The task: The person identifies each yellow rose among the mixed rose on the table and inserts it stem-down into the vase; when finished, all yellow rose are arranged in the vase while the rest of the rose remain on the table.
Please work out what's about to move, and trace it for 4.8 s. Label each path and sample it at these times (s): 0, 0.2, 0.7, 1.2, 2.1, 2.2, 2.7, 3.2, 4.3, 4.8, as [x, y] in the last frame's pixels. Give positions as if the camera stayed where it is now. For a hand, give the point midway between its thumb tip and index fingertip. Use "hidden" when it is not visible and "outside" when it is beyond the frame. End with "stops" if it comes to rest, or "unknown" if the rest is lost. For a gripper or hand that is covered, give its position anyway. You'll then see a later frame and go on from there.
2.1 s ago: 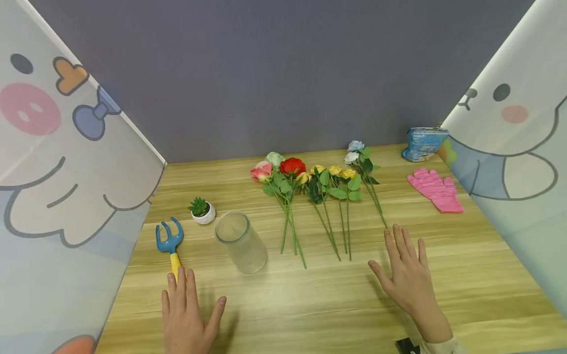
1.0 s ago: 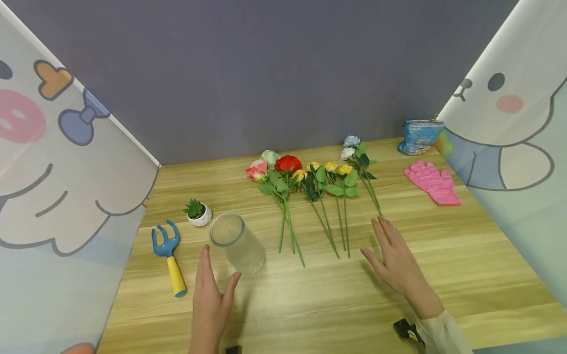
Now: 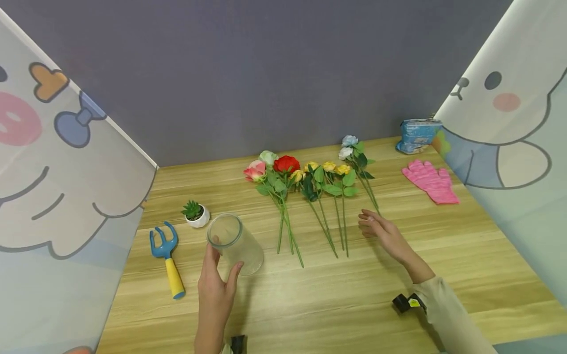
yellow rose: [342, 170] [342, 170] [342, 170] [342, 170] [342, 170] [342, 169] [346, 170] [358, 160] [360, 131] [353, 120]
right hand: [369, 216] [368, 213] [363, 206] [356, 202] [347, 205] [346, 206] [347, 207] [355, 200] [341, 181] [321, 178]

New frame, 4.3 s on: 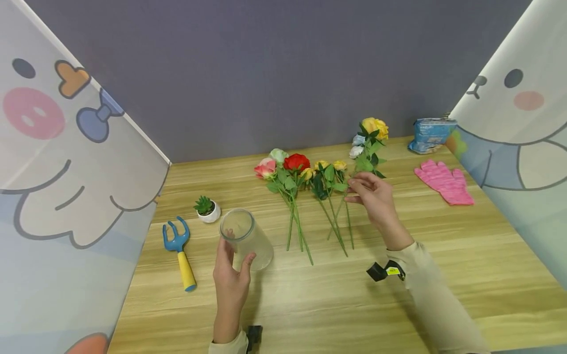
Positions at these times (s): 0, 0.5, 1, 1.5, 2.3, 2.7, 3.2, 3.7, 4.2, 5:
yellow rose: [374, 129] [367, 116] [352, 101] [340, 98] [305, 116] [286, 123] [268, 132] [262, 141] [262, 152] [231, 191]
right hand: [352, 180] [332, 176] [310, 172] [292, 172] [267, 186] [257, 189] [249, 195] [247, 201] [247, 205] [277, 220]

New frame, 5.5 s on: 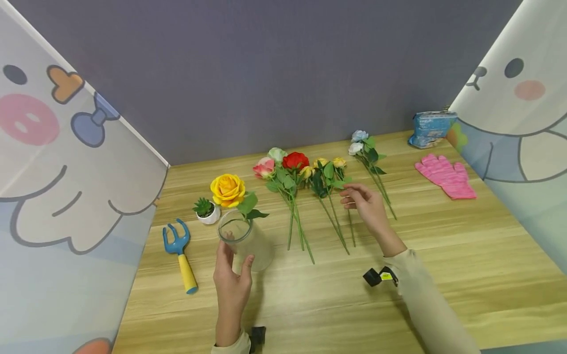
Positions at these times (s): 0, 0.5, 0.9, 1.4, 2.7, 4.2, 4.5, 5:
yellow rose: [339, 162] [339, 162] [339, 162] [339, 162] [340, 162] [357, 151] [359, 145] [363, 137]
right hand: [347, 189] [365, 187] [366, 189] [357, 190] [348, 195] [357, 191] [354, 189] [349, 188]

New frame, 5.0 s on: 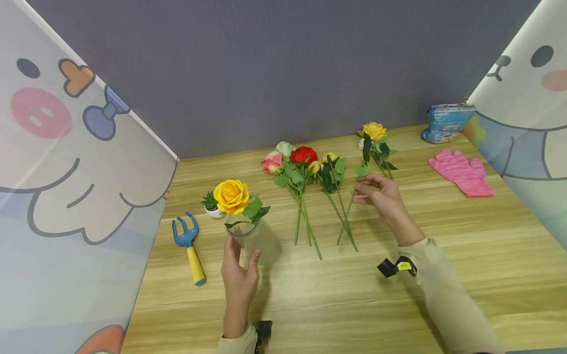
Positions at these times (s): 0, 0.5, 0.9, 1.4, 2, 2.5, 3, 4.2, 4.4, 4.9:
yellow rose: [374, 132] [384, 125] [402, 124] [412, 125] [411, 126] [395, 126] [364, 133] [293, 145] [290, 148] [270, 163]
right hand: [358, 185] [356, 182] [354, 182] [346, 174] [329, 170] [312, 174] [295, 183] [265, 196] [264, 199] [259, 207]

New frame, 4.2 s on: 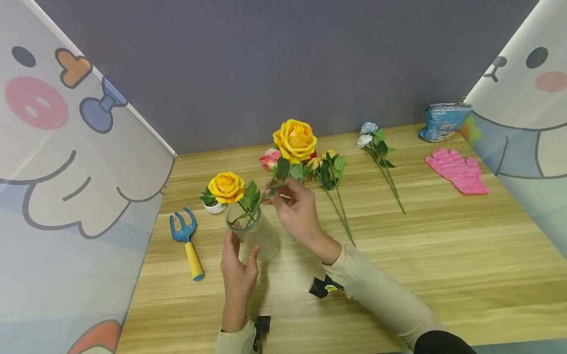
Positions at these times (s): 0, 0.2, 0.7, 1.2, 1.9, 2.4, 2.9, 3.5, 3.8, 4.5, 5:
yellow rose: [295, 141] [292, 143] [271, 158] [251, 211] stops
yellow rose: [330, 154] [330, 154] [330, 154] [330, 154] [330, 154] [330, 154] [330, 154] [332, 153] [335, 150] [347, 132] [356, 118]
right hand: [266, 192] [265, 194] [260, 203] [278, 209] [353, 181] [347, 185] [341, 187] [341, 188] [344, 185] [350, 175] [352, 168]

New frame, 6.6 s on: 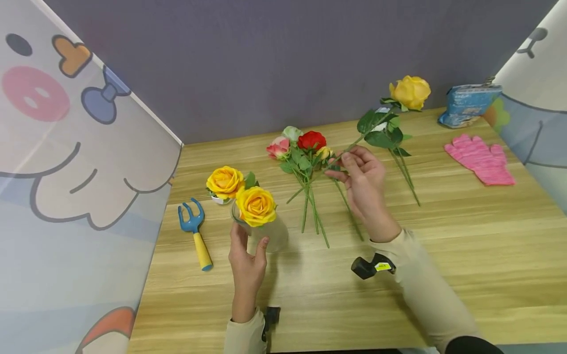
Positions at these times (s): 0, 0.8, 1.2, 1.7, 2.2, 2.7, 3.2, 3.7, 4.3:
yellow rose: [410, 92] [406, 87] [405, 87] [401, 84] [377, 84] [327, 96] [292, 111] [274, 121] [261, 166]
right hand: [344, 150] [329, 148] [329, 148] [321, 151] [300, 157] [279, 169] [266, 178] [259, 184] [275, 193]

